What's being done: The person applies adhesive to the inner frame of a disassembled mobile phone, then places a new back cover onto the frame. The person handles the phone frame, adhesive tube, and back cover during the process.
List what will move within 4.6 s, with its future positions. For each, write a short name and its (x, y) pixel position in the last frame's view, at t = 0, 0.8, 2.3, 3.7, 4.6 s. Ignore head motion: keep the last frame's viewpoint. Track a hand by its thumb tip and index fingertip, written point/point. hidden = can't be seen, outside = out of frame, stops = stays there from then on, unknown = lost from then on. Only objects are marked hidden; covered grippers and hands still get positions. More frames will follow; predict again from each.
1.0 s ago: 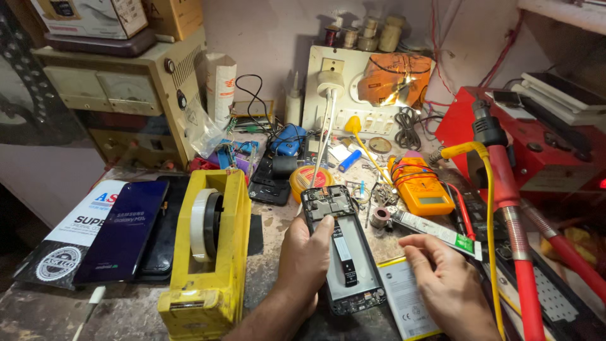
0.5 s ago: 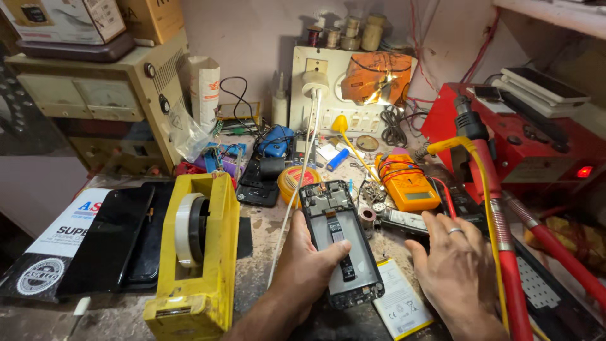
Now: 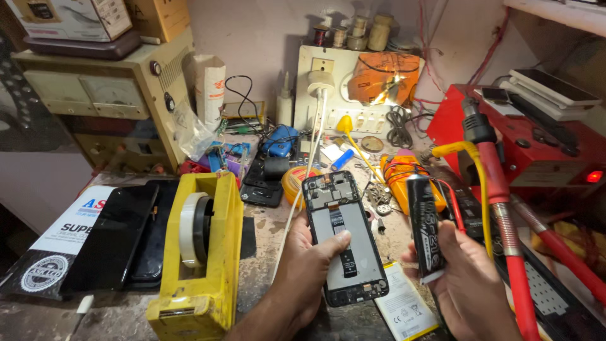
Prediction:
black adhesive tube: (424, 227) (460, 229) (429, 269) (427, 272) (412, 261)
left hand: (348, 234)/(340, 210) (337, 228)/(339, 210) (334, 231)/(339, 214) (331, 230)/(338, 213) (286, 205)/(331, 195)
right hand: (450, 226)/(421, 236) (446, 237)/(460, 221) (405, 270)/(418, 251) (405, 273)/(415, 256) (388, 263)/(406, 241)

